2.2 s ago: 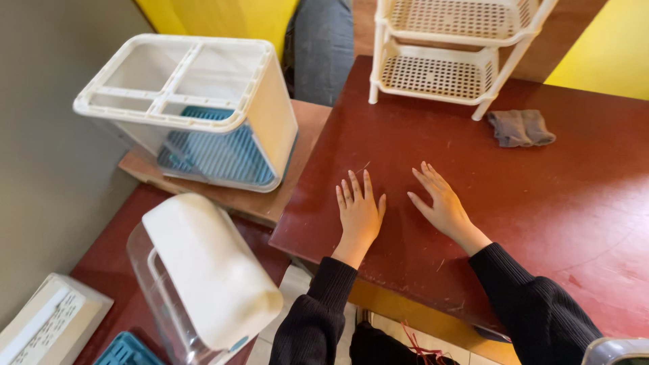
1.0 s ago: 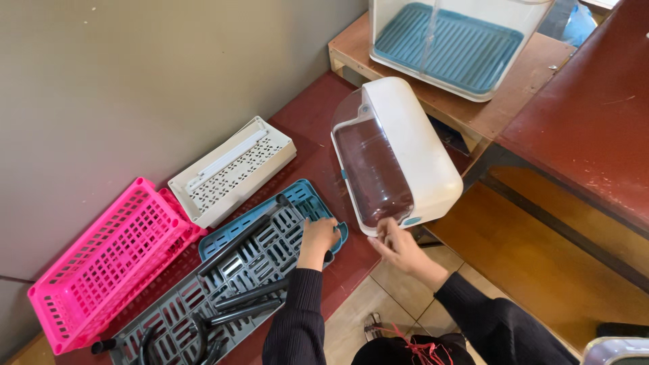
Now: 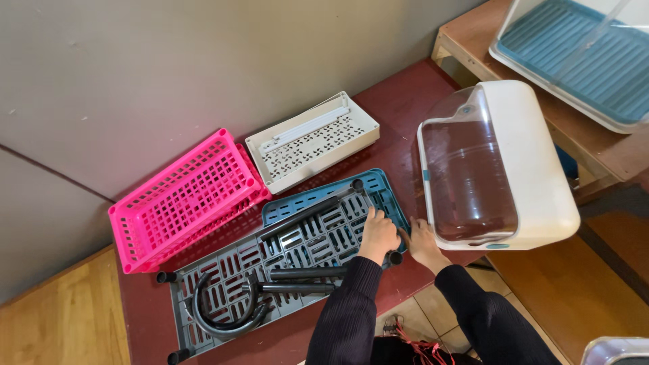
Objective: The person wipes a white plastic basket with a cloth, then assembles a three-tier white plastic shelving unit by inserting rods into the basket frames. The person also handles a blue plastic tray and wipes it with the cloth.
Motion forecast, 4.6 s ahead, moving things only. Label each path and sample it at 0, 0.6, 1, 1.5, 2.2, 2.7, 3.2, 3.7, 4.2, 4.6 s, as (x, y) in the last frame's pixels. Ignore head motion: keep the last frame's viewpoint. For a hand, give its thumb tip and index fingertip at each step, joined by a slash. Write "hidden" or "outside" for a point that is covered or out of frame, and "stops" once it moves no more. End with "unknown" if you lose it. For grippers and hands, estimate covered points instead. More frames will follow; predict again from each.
blue slotted drying rack tray: (340, 205) (341, 203) (355, 208) (362, 207) (390, 199) (426, 178) (471, 174) (481, 178) (629, 211) outside
flat blue drip tray: hidden hidden hidden hidden hidden hidden (571, 118) (622, 130) outside outside
gray slotted shelf with black tubes: (276, 272) (269, 271) (263, 271) (260, 277) (247, 280) (242, 269) (257, 254) (296, 235) stops
left hand: (396, 234)/(386, 232) (389, 239)/(378, 235) (380, 236)/(372, 236) (379, 236)/(373, 237) (371, 232)/(365, 230) (367, 234)/(357, 230) (361, 226)/(355, 226) (385, 163)/(388, 163) (497, 175)/(495, 164) outside
right hand: (397, 226)/(410, 210) (396, 231)/(405, 217) (401, 229)/(406, 239) (399, 221)/(409, 236) (448, 196)/(452, 203) (500, 180)/(507, 183) (560, 196)/(562, 195) (599, 215)/(588, 212) outside outside

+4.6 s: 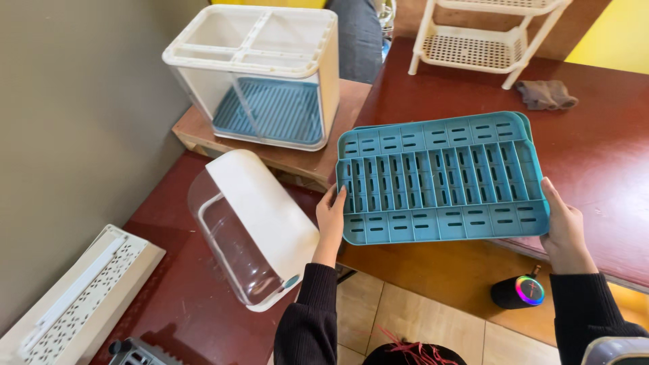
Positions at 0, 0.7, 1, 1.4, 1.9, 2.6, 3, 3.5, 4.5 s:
blue slotted drying rack tray: (439, 180) (477, 183) (479, 183) (479, 182) (479, 181) (474, 180) (480, 191) (482, 188) (469, 186)
flat blue drip tray: (525, 124) (580, 197) (591, 196) (608, 188) (626, 199) (641, 179) stops
gray-brown cloth: (546, 95) (546, 95) (546, 95) (546, 95) (546, 95) (546, 95) (546, 95) (546, 95) (537, 120)
left hand: (343, 189)/(345, 181) (388, 171)/(387, 165) (394, 170)/(392, 163) (396, 168)/(395, 162) (397, 168)/(396, 161) (392, 171)/(392, 164) (397, 173)/(396, 166) (398, 171)/(397, 167) (418, 115)/(413, 114)
right hand: (548, 184)/(534, 193) outside/(646, 222) outside (582, 247)/(579, 220) outside (600, 241)/(615, 224) outside (623, 198)/(638, 186) (534, 140)/(551, 128)

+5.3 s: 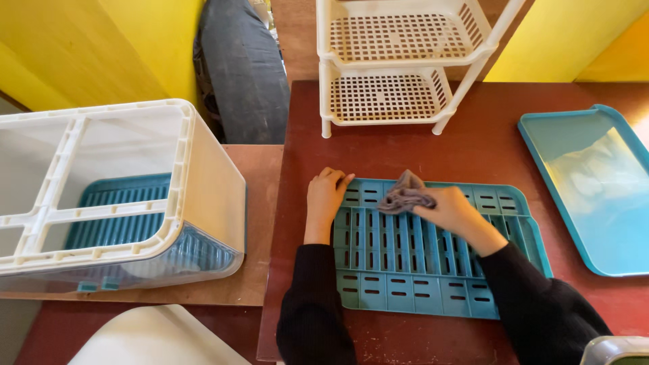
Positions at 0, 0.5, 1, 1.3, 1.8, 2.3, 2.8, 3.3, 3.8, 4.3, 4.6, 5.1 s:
blue slotted drying rack tray: (436, 248) (451, 232) (453, 238) (455, 238) (465, 239) stops
gray-brown cloth: (406, 195) (386, 188) (454, 182) (415, 190) (438, 189) (464, 185) (396, 225) (398, 221) (399, 229) (405, 265) (410, 219) (416, 255)
left hand: (352, 175)/(342, 179) (356, 173)/(350, 179) (359, 176)/(352, 182) (359, 176)/(351, 180) (365, 183)/(357, 187) (366, 185)/(359, 188) (366, 184)/(359, 188) (367, 184)/(361, 187) (365, 186)/(360, 187) (364, 185)/(356, 188) (363, 185)/(358, 186) (359, 185)/(364, 179)
right hand: (416, 210)/(414, 193) (392, 210)/(386, 193) (450, 191)/(450, 183) (418, 208)/(414, 195) (439, 209)/(433, 196) (458, 202)/(462, 184) (402, 253)/(397, 224) (403, 244)/(397, 226) (410, 253)/(395, 231) (415, 287)/(403, 266) (415, 242)/(408, 220) (424, 281)/(409, 256)

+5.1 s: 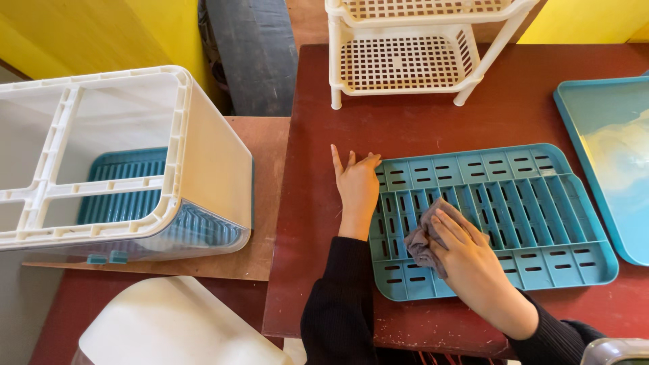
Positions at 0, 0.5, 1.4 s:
blue slotted drying rack tray: (487, 220) (478, 198) (482, 200)
gray-brown cloth: (433, 236) (419, 185) (441, 198)
left hand: (372, 161)/(377, 155) (391, 164)/(366, 139) (379, 162)/(369, 139)
right hand: (440, 262)/(425, 236) (424, 205)/(415, 186) (456, 226)/(437, 200)

